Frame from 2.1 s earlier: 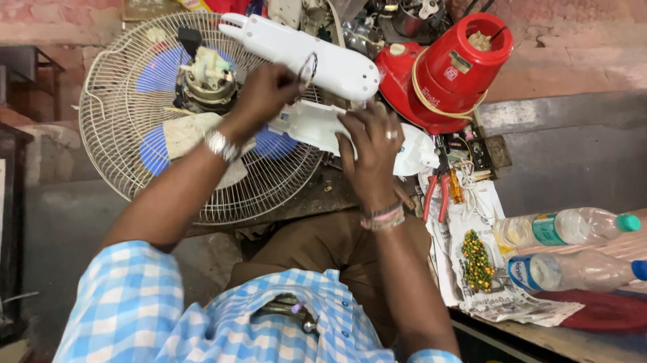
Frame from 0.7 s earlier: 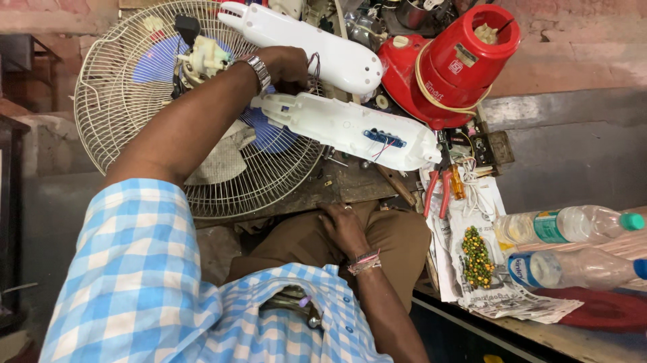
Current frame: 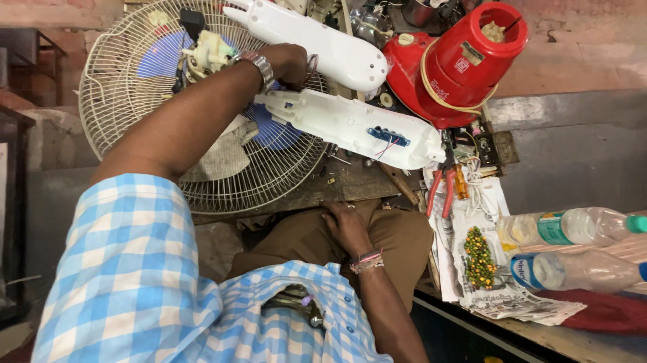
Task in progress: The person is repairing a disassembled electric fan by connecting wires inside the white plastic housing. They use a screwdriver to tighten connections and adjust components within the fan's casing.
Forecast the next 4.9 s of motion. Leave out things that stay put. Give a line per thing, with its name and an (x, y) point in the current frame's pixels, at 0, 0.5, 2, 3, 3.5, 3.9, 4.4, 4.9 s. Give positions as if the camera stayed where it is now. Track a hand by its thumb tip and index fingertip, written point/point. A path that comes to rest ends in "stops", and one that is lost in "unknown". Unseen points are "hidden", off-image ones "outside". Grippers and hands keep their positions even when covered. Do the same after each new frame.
left hand: (298, 85)/(293, 79) (298, 90)/(291, 87) (297, 83)/(292, 80) (298, 91)/(290, 87) (299, 90)/(295, 90) (298, 90)/(291, 93) (299, 84)/(292, 89) (297, 82)/(292, 84)

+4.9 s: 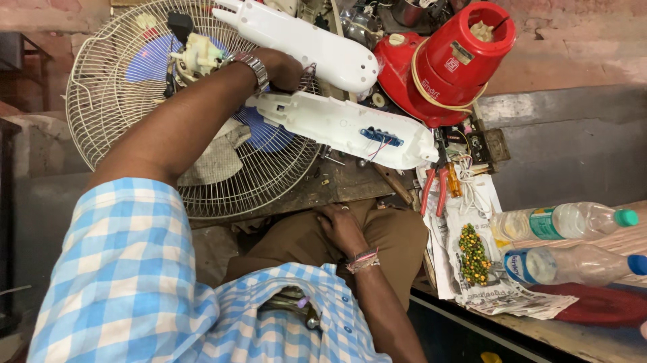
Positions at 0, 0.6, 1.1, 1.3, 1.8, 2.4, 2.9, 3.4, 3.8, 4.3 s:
left hand: (289, 84)/(284, 86) (295, 87)/(286, 94) (290, 92)/(281, 88) (288, 91)/(279, 87) (291, 94)/(281, 92) (294, 93)/(286, 94) (292, 92)/(282, 91) (288, 96)/(274, 93) stops
right hand: (321, 218)/(317, 209) (320, 219)/(317, 209) (320, 219)/(317, 209) (320, 219)/(317, 208) (318, 210)/(314, 200) (308, 136)/(289, 109) (306, 148)/(298, 128) (346, 195)/(349, 176) (346, 183)/(347, 161) (347, 171)/(349, 154)

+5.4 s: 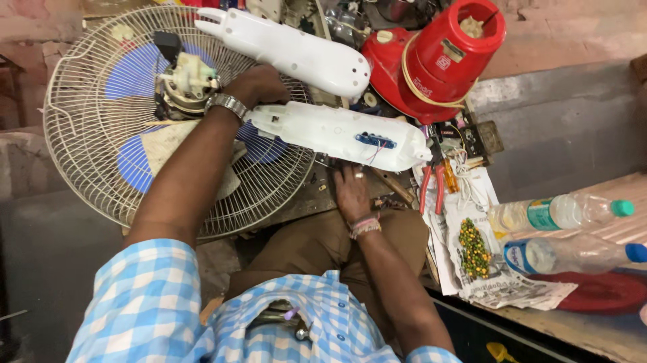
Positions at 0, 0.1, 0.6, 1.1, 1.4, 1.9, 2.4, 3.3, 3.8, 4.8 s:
green-handled screwdriver: hidden hidden (323, 128) (307, 124) (306, 111) (309, 116) (307, 121) (303, 129) (298, 126) (309, 128)
left hand: (282, 99)/(273, 98) (285, 97)/(276, 95) (288, 97)/(279, 96) (288, 100)/(279, 100) (287, 98)/(277, 100) (289, 97)/(279, 100) (294, 98)/(285, 99) stops
right hand: (340, 181)/(337, 167) (341, 185)/(332, 171) (328, 133)/(333, 124) (310, 133)/(315, 123) (310, 108)/(315, 99) (314, 120)/(318, 110) (303, 117)/(293, 103) (309, 135)/(305, 124) (288, 125)/(294, 121) (298, 132)/(310, 122)

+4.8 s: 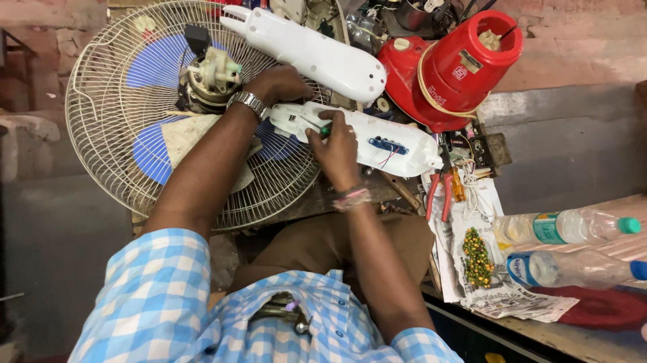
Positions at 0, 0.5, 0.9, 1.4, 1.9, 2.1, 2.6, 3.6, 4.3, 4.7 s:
bundle of thin wires: hidden hidden (310, 100) (320, 94) (321, 96) (321, 97) (319, 94) (314, 87) stops
left hand: (310, 96)/(295, 98) (305, 94)/(291, 95) (308, 92)/(296, 98) (316, 89)/(294, 100) (322, 86)/(299, 95) (327, 87)/(303, 97) (310, 97)/(299, 99) (310, 100)/(302, 98) (308, 98)/(299, 98) (313, 96)/(302, 96)
right hand: (310, 132)/(322, 123) (314, 128)/(310, 117) (319, 128)/(311, 122) (309, 134)/(315, 123) (292, 120)/(301, 122) (301, 120)/(305, 122) (309, 122)/(310, 122) (319, 127)/(323, 116) (305, 115)/(305, 110) (307, 115)/(308, 108)

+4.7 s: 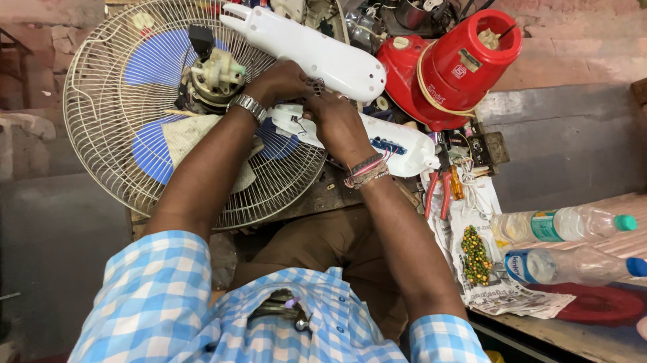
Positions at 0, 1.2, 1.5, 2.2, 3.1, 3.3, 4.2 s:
green-handled screwdriver: hidden (307, 132) (314, 132) (310, 131) (328, 129) (355, 134) hidden
right hand: (307, 113)/(308, 107) (291, 136)/(301, 121) (298, 128)/(306, 122) (301, 131)/(302, 122) (320, 131)/(324, 120) (342, 133)/(349, 125) (306, 112)/(301, 105)

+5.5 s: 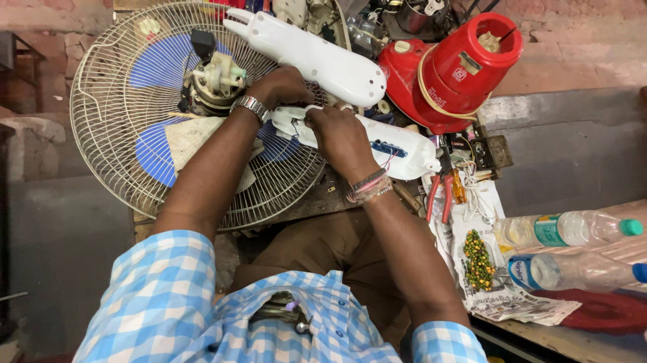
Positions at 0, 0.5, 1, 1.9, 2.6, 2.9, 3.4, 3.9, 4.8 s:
right hand: (308, 123)/(309, 118) (309, 125)/(300, 115) (293, 113)/(292, 112) (341, 109)/(339, 107) (311, 129)/(315, 128) (322, 133)/(324, 131) (311, 134)/(315, 131) (293, 132)/(298, 125) (329, 130)/(336, 128)

